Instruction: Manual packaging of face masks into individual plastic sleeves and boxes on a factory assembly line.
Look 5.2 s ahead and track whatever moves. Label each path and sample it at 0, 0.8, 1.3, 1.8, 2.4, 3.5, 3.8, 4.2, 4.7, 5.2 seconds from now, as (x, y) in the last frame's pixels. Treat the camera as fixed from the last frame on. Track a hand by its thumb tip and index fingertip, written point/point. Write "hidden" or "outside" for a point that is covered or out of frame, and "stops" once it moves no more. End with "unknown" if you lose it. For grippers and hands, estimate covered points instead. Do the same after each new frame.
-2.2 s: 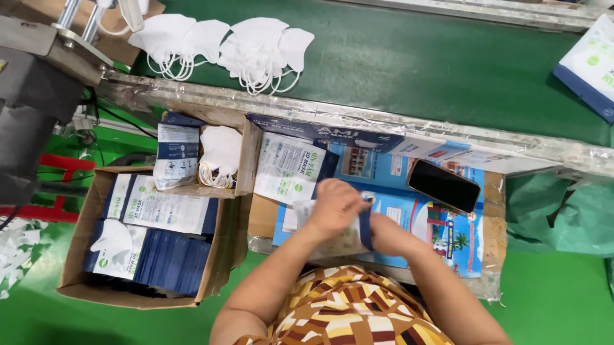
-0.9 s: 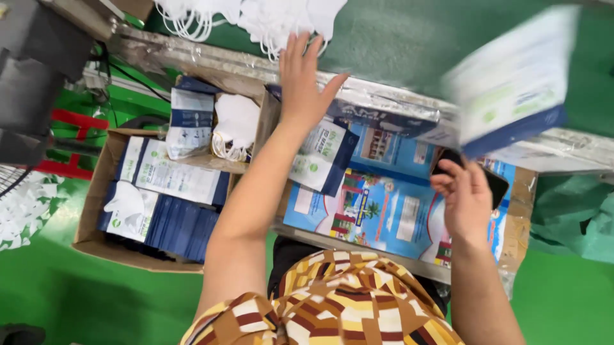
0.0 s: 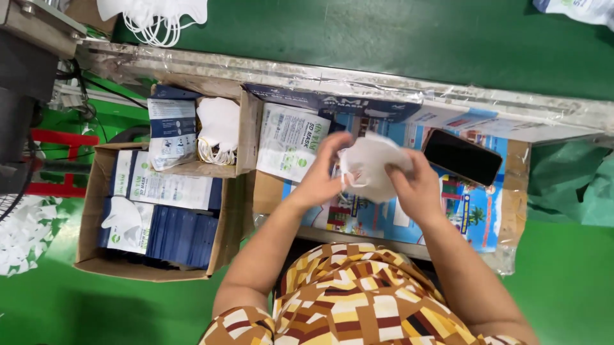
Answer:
stack of white face masks: (374, 168) (374, 181) (367, 174) (377, 176) hidden hidden hidden hidden hidden hidden
white and navy mask pouch: (296, 142) (296, 142) (288, 140) (319, 155) (332, 198) (548, 56) hidden hidden hidden outside
white and navy mask pouch: hidden hidden hidden hidden (371, 150) (374, 164) (332, 145) (326, 154) (298, 145) (304, 141)
stack of white face masks: (153, 14) (153, 14) (153, 14) (153, 14) (153, 14) (153, 14) (153, 14) (153, 14) (153, 14) outside
left hand: (355, 177)/(351, 144) (355, 190)/(362, 147) (322, 149)/(321, 144) (353, 171)/(348, 171) (353, 163)/(352, 164) (356, 171)/(340, 140) (316, 156)/(315, 137) (308, 154)/(312, 149) (284, 132)/(279, 112) (255, 7)/outside
right hand: (388, 172)/(395, 155) (379, 190)/(378, 179) (396, 177)/(397, 163) (380, 167)/(386, 160) (364, 204)/(361, 190) (426, 160)/(430, 144) (396, 171)/(401, 161) (391, 171)/(393, 163) stops

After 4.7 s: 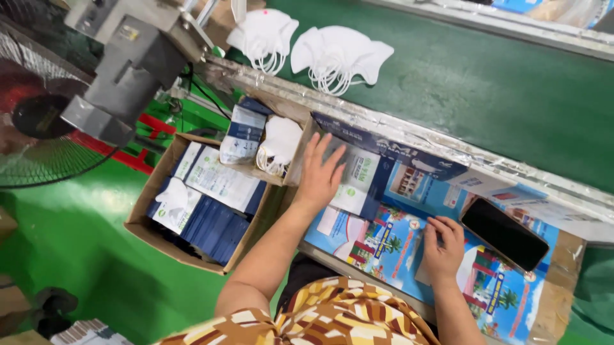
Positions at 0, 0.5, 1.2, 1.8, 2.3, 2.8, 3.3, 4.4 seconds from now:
stack of white face masks: (341, 55) (341, 41) (403, 206) (396, 244) (397, 227) (394, 222) (405, 229) (430, 243)
single white face mask: hidden hidden hidden hidden hidden (432, 238) (479, 235) (450, 214)
left hand: (341, 165)/(342, 147) (344, 59)/(341, 34) (385, 229)/(395, 207) (372, 206)/(377, 183) (387, 224)/(390, 211) (381, 213)/(387, 207) (388, 222)/(393, 216) (389, 241)/(395, 213)
right hand: (428, 227)/(430, 221) (430, 225)/(433, 219) (411, 225)/(413, 214) (411, 253)/(407, 233) (428, 240)/(425, 228) (443, 237)/(436, 236) (506, 241)/(497, 244) (449, 240)/(453, 230)

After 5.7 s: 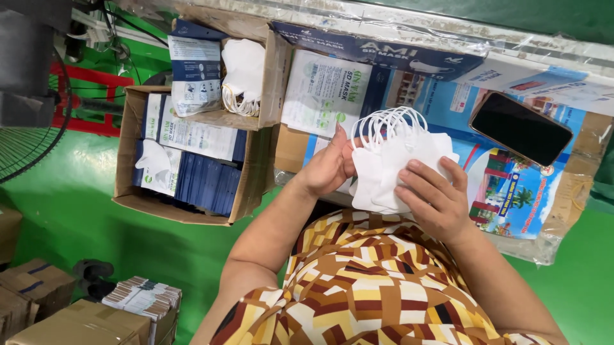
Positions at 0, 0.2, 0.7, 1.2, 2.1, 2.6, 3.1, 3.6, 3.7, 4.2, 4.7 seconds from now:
stack of white face masks: (399, 167) (397, 170) (396, 173) (396, 174) (346, 186) (339, 189) (342, 190) (342, 189) (342, 188) (361, 182) (367, 185)
left hand: (339, 127)/(384, 137) (344, 128)/(378, 137) (354, 147)/(349, 99) (372, 157)/(374, 124) (273, 106)/(276, 82) (308, 130)/(303, 104) (337, 149)/(336, 135) (338, 149)/(339, 146) (339, 146)/(338, 143) (281, 101)/(306, 112) (243, 97)/(296, 80)
right hand: (408, 191)/(399, 191) (409, 192)/(401, 190) (402, 194)/(401, 196) (395, 197)/(393, 199) (359, 202)/(356, 204) (360, 202)/(355, 201) (359, 202)/(355, 204) (360, 204)/(355, 203) (361, 203)/(357, 202) (378, 196)/(376, 193) (379, 199)/(384, 192)

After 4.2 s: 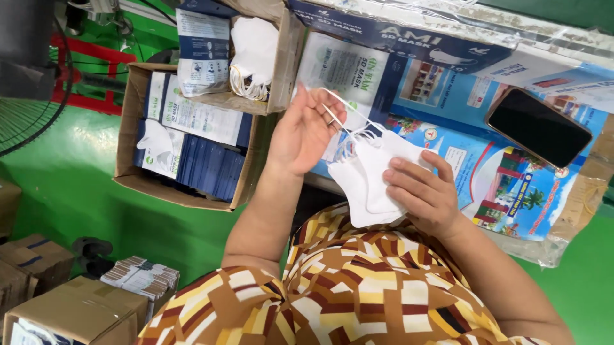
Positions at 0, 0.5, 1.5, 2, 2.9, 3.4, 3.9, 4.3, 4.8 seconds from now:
white and navy mask pouch: (347, 79) (347, 79) (347, 79) (347, 79) (347, 79) (338, 85) (359, 89) (382, 114) (390, 175)
stack of white face masks: (377, 176) (384, 179) (406, 167) (415, 161) (413, 143) (457, 182) (403, 156) (430, 135) hidden
left hand: (300, 88)/(326, 100) (263, 81)/(318, 67) (367, 170)/(363, 90) (377, 199)/(400, 123) (404, 159)/(388, 122) (370, 109)/(374, 93) (392, 114)/(385, 107) (412, 141)/(407, 138) (423, 141)/(422, 140)
right hand: (394, 192)/(392, 189) (394, 194)/(401, 187) (431, 177)/(428, 167) (433, 158)/(440, 148) (418, 161)/(423, 144) (475, 201)/(467, 192) (404, 162)/(412, 146) (417, 148)/(416, 141) (405, 174)/(400, 166)

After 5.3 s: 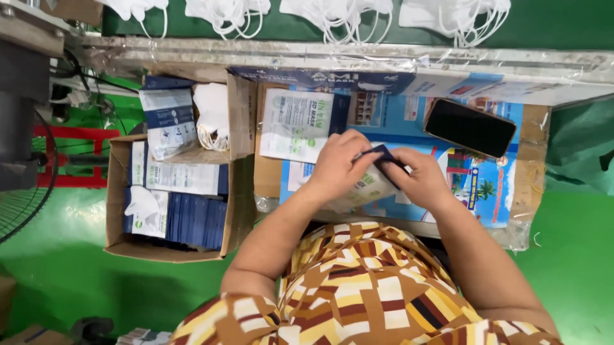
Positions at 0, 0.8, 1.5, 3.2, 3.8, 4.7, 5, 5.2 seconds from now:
white and navy mask pouch: (365, 180) outside hidden hidden hidden hidden hidden hidden
stack of white face masks: (456, 14) outside (377, 152) (407, 138) (376, 150) (379, 158) hidden hidden
white and navy mask pouch: (302, 125) (302, 125) (302, 125) (302, 125) (296, 124) (337, 184) (336, 180) (348, 191)
left hand: (375, 159)/(368, 156) (458, 1)/outside (353, 162)/(338, 107) (365, 138)/(352, 125) (343, 120)/(334, 110) (355, 148)/(350, 140) (368, 156)/(363, 154) (362, 152)/(357, 149)
right hand: (385, 168)/(383, 162) (455, 150)/(449, 137) (388, 166)/(402, 137) (426, 157)/(422, 139) (393, 163)/(385, 138) (372, 177)/(366, 167) (375, 180)/(373, 177) (381, 172)/(381, 153)

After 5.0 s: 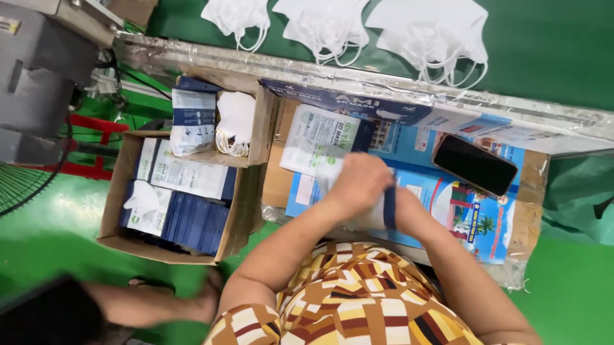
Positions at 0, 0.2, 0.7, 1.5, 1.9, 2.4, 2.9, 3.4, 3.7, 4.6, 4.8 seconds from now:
white and navy mask pouch: (357, 196) (374, 208) (410, 186) outside hidden hidden hidden hidden hidden hidden hidden
stack of white face masks: (430, 34) (430, 34) (430, 34) (469, 23) (496, 77) (403, 161) (402, 170) (400, 165) (392, 173) (442, 171) (409, 176)
left hand: (384, 178)/(379, 176) (379, 173)/(374, 170) (405, 178)/(403, 172) (507, 60)/(472, 18) (434, 96)/(443, 83) (364, 171)/(361, 119) (379, 205)/(370, 142) (381, 191)/(361, 144) (378, 197)/(383, 142) (355, 159)/(352, 145) (349, 146)/(344, 144)
right hand: (384, 203)/(382, 199) (393, 195)/(395, 177) (421, 205)/(420, 186) (475, 172)/(465, 155) (482, 173)/(485, 149) (404, 185)/(415, 160) (402, 176)/(406, 168) (392, 187)/(397, 173) (388, 193)/(402, 166) (438, 183)/(442, 170) (412, 191)/(408, 176)

